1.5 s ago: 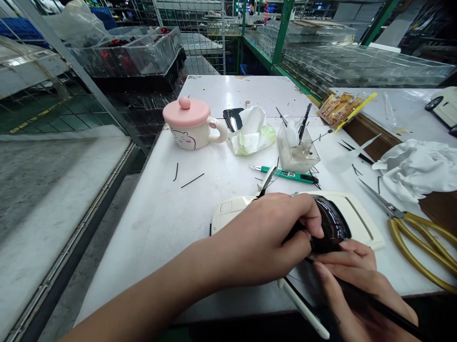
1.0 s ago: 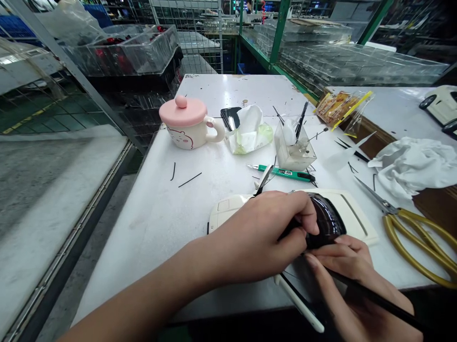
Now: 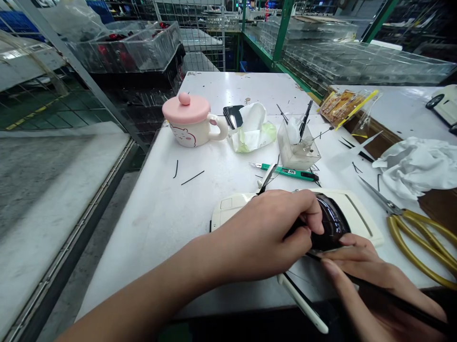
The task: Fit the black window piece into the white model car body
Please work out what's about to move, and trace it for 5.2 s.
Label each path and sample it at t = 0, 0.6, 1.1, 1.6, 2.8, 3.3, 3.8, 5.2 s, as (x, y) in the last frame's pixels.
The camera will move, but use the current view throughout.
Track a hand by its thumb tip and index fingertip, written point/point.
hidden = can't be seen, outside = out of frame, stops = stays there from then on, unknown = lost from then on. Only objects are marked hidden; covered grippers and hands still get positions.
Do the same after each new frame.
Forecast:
long black tweezers: (382, 296) (380, 298) (415, 298) hidden (379, 220) stops
thin glue applicator needle: (321, 136) (321, 136) (321, 136) (321, 136) (313, 134) outside (366, 268) (380, 146)
left hand: (304, 229)/(314, 238) (304, 231)/(315, 239) (329, 270)/(331, 266) (339, 242)/(317, 232) (301, 206)/(303, 208) (303, 206)/(312, 206) (273, 156)/(280, 158) (272, 235)/(259, 171)
right hand: (310, 267)/(315, 259) (325, 264)/(323, 277) (365, 271)/(370, 285) unknown

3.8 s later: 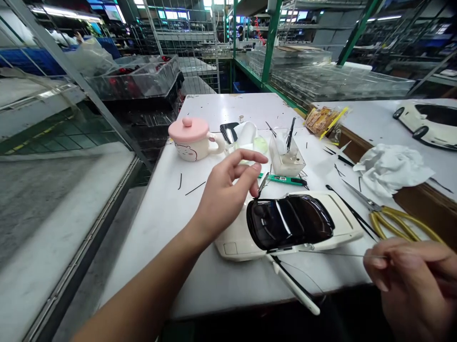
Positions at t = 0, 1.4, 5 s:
white model car with black windows: (288, 225) (283, 228) (278, 237)
long black tweezers: (351, 211) (351, 211) (370, 275)
thin glue applicator needle: (346, 255) (335, 153) (331, 142)
left hand: (261, 166)/(267, 167) (266, 231)/(254, 179) (229, 238)/(263, 189)
right hand: (396, 256)/(400, 269) (391, 143)/(388, 151) (325, 277)/(320, 254)

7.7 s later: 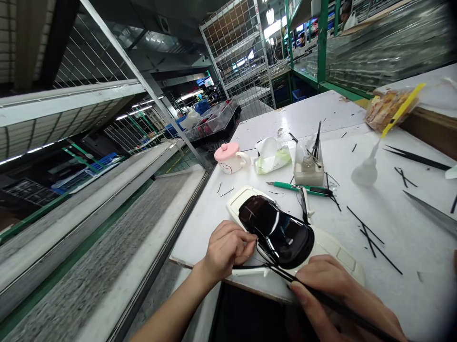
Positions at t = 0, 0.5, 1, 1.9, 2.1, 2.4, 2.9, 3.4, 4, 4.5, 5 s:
long black tweezers: hidden hidden outside (364, 239) stops
thin black trim strip: hidden hidden hidden (339, 202) (338, 200) (320, 194) (279, 181) (272, 180) (265, 211) (264, 217) (265, 217)
left hand: (251, 239)/(237, 259) (250, 241)/(235, 250) (245, 220)/(225, 220) (254, 217)/(241, 208) (254, 218)/(240, 210) (251, 212)/(239, 207) (251, 209)/(237, 207) (250, 201)/(237, 206) (253, 213)/(237, 214) (256, 220)/(238, 216) (258, 221)/(241, 219)

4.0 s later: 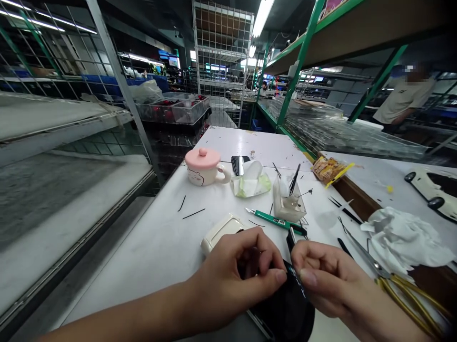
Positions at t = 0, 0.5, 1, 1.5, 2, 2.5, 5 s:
thin black trim strip: (293, 271) (291, 280) (291, 279) (285, 280) (289, 286) (288, 292) hidden
left hand: (289, 280)/(255, 275) (295, 293)/(259, 282) (290, 290)/(260, 284) (282, 286)/(263, 287) (285, 293)/(266, 292) (290, 302)/(269, 308) (247, 296)/(247, 300)
right hand: (297, 271)/(299, 280) (293, 275)/(294, 287) (286, 272)/(293, 288) (287, 283)/(287, 295) (292, 286)/(294, 299) (302, 291)/(305, 310) (282, 309)/(268, 290)

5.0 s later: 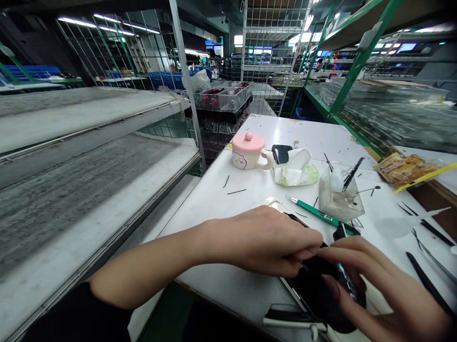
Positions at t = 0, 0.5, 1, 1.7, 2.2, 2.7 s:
left hand: (290, 260)/(294, 260) (294, 265)/(299, 262) (294, 264)/(302, 265) (289, 261)/(295, 254) (283, 260)/(290, 252) (279, 258)/(299, 250)
right hand: (325, 283)/(313, 262) (317, 284)/(309, 279) (318, 285)/(312, 287) (324, 309)/(320, 315) (331, 299)/(311, 295) (327, 292)/(312, 300)

